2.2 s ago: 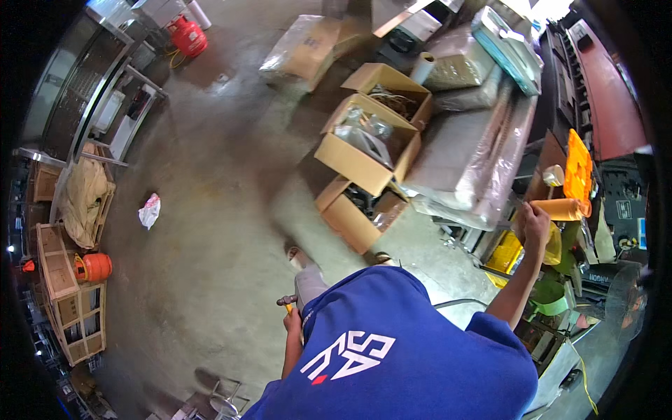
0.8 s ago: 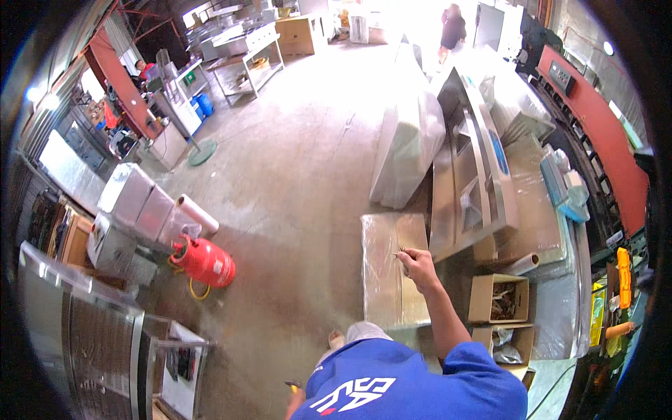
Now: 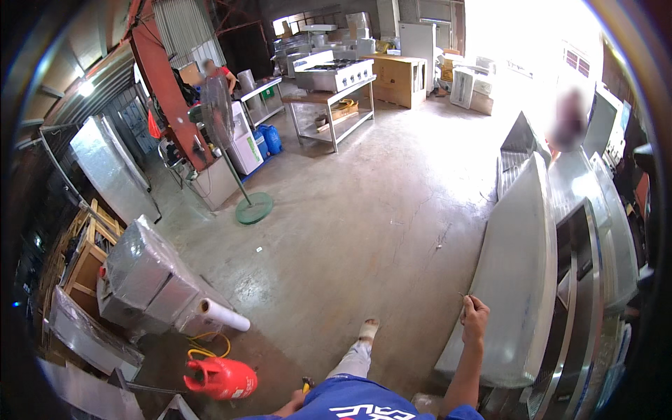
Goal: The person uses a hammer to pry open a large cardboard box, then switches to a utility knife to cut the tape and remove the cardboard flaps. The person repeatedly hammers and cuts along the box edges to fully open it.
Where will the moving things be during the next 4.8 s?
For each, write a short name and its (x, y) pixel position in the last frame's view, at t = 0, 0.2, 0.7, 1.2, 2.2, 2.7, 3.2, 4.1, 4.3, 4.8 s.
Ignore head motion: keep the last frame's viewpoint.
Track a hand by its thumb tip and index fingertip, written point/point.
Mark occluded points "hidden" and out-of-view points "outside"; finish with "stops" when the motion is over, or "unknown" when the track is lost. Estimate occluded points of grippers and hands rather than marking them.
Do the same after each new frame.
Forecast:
yellow-handled ball-peen hammer: (307, 387) (319, 341) (337, 222) (350, 193) (372, 127) (375, 117) (382, 112) hidden hidden hidden
bunch of small nails: (464, 306) (475, 263) (448, 166) (427, 119) (398, 83) (367, 88) (365, 90) hidden hidden hidden
left hand: (313, 389)/(307, 395) (324, 342)/(319, 347) (341, 223)/(337, 229) (355, 190)/(351, 196) (374, 125)/(373, 129) (377, 115)/(378, 118) (384, 111)/(385, 113) (374, 103)/(374, 106) (375, 100)/(374, 103) (377, 96)/(376, 99)
right hand: (467, 296)/(463, 300) (475, 261)/(472, 265) (463, 192)/(461, 195) (428, 119)/(426, 121) (398, 83)/(398, 85) (366, 88)/(366, 89) (365, 90)/(364, 91) (376, 94)/(377, 96) (390, 106)/(391, 108) (398, 108)/(398, 109)

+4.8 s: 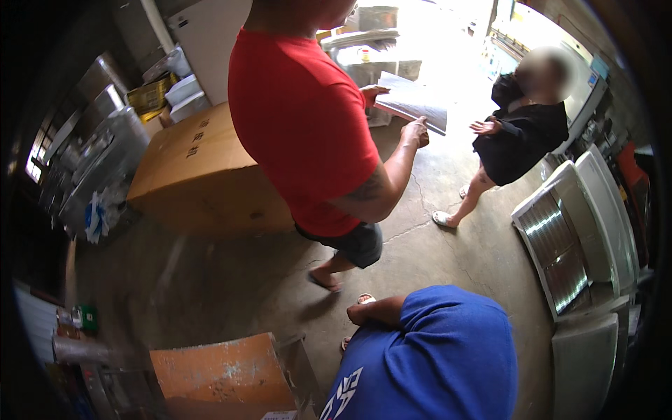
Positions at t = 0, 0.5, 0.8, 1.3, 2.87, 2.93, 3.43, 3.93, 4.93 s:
yellow-handled ball-peen hammer: hidden (277, 313) (259, 206) (284, 116) (263, 91) (263, 89) (273, 87) (283, 90) (307, 86)
left hand: (299, 351)/(304, 359) (278, 307)/(288, 311) (259, 200)/(265, 199) (223, 178)/(211, 195) (260, 94)/(263, 100) (259, 92)/(264, 97) (274, 89)/(278, 91) (277, 91)/(277, 92) (281, 97)/(280, 95)
right hand: (361, 321)/(361, 319) (313, 262)/(316, 269) (276, 203)/(275, 213) (288, 112)/(288, 119) (271, 87)/(271, 91) (269, 86)/(270, 91) (277, 84)/(277, 88) (287, 86)/(283, 92) (309, 83)/(306, 88)

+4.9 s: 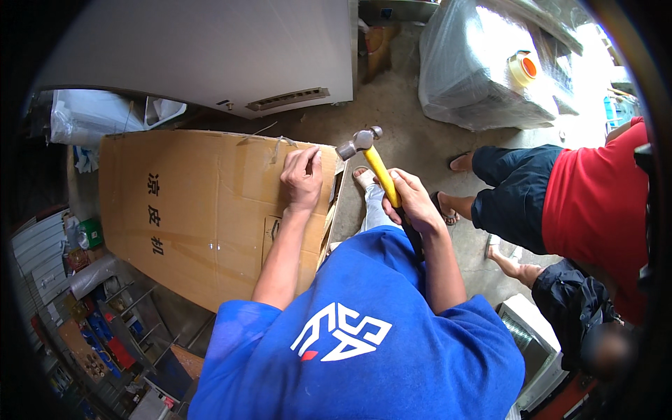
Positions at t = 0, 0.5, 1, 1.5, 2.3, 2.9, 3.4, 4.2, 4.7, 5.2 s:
yellow-handled ball-peen hammer: (384, 178) (389, 172) (375, 162) (369, 159) (365, 158) (368, 157) (374, 156) (368, 155) (364, 153) (358, 153)
left hand: (317, 154)/(316, 147) (321, 155)/(319, 150) (329, 156)/(325, 153) (330, 154)/(326, 151) (334, 153)/(327, 152) (337, 158)/(331, 156) (336, 152)/(331, 154) (338, 148)/(321, 137) (338, 147)/(313, 129) (348, 170)/(309, 129)
right hand: (393, 172)/(379, 184) (399, 167)/(382, 176) (379, 176)/(380, 167) (377, 178)/(376, 160) (377, 177)/(374, 159) (381, 175)/(377, 158) (383, 176)/(380, 156) (378, 174)/(375, 156) (379, 175)/(374, 156) (376, 174)/(369, 154)

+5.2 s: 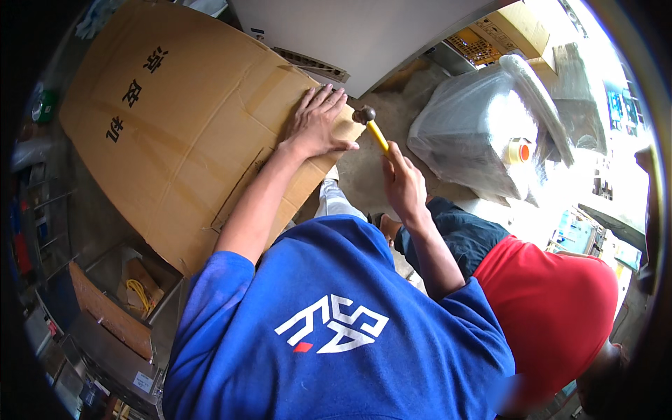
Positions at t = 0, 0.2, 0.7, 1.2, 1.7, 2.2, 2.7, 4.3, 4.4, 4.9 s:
yellow-handled ball-peen hammer: (379, 136) (394, 136) (412, 142) (380, 142) (378, 128) (380, 136) (403, 162) (350, 257) (349, 260) (345, 312)
left hand: (356, 147)/(344, 94) (356, 148)/(344, 92) (355, 146)/(344, 92) (353, 147)/(343, 92) (349, 146)/(339, 91) (347, 150)/(339, 94) (341, 145)/(343, 104) (224, 277)/(217, 267) (222, 278)/(215, 268) (205, 276)/(202, 265)
right hand: (384, 162)/(388, 142) (392, 159)/(399, 139) (397, 159)/(405, 142) (387, 162)/(394, 146) (384, 152)/(390, 144) (381, 161)/(387, 147) (398, 176)/(404, 167) (345, 270)/(350, 261) (343, 274)/(349, 264) (342, 321)/(346, 313)

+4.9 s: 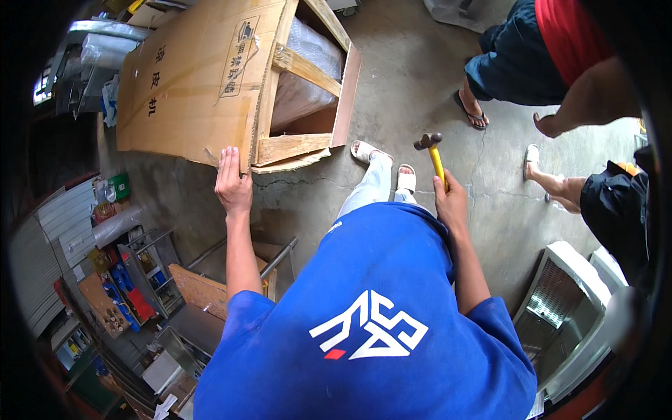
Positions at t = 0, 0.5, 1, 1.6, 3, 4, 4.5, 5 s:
yellow-handled ball-peen hammer: (437, 164) (452, 169) (374, 151) (283, 127) (294, 148) (324, 139) (411, 161) (452, 196)
left hand: (246, 163)/(234, 146) (264, 158)/(246, 155) (271, 156)/(255, 147) (235, 276)/(237, 276) (244, 300)/(248, 302) (211, 272)/(212, 263) (208, 151)/(205, 142) (210, 150)/(210, 147)
right hand: (437, 176)/(441, 168) (451, 183)/(455, 175) (378, 168)/(381, 152) (287, 139)/(289, 123) (294, 161)/(301, 143) (323, 154)/(332, 138) (400, 172)/(408, 165) (446, 196)/(442, 197)

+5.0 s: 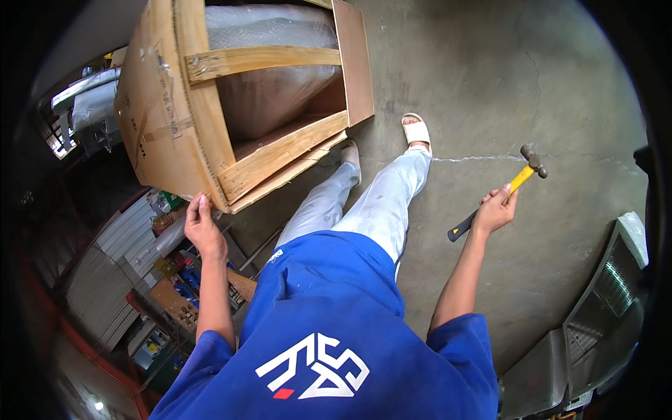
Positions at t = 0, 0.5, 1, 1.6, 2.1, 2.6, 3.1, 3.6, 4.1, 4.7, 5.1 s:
yellow-handled ball-peen hammer: (516, 183) (475, 164) (478, 140) (276, 171) (248, 222) (252, 249) (261, 295) (296, 309) (266, 341) (212, 344) (204, 351)
small metal nail: hidden hidden hidden hidden (198, 234) (200, 248) (202, 266) (206, 287) (209, 285) (213, 275) (213, 276)
left hand: (202, 199)/(202, 194) (193, 207)/(195, 201) (214, 199)/(215, 196) (229, 195)/(225, 194) (198, 233)/(198, 229) (206, 253)/(200, 249) (212, 267)/(203, 255) (204, 287)/(199, 281) (209, 284)/(205, 281) (216, 273)/(211, 277) (220, 274)/(214, 283)
right hand: (508, 184)/(503, 183) (467, 170)/(465, 166) (467, 157)/(467, 149) (287, 201)/(280, 168) (261, 250)/(256, 216) (270, 277)/(263, 248) (283, 322)/(272, 291) (319, 338)/(312, 305) (297, 365)/(278, 341) (256, 374)/(200, 349) (250, 382)/(189, 358)

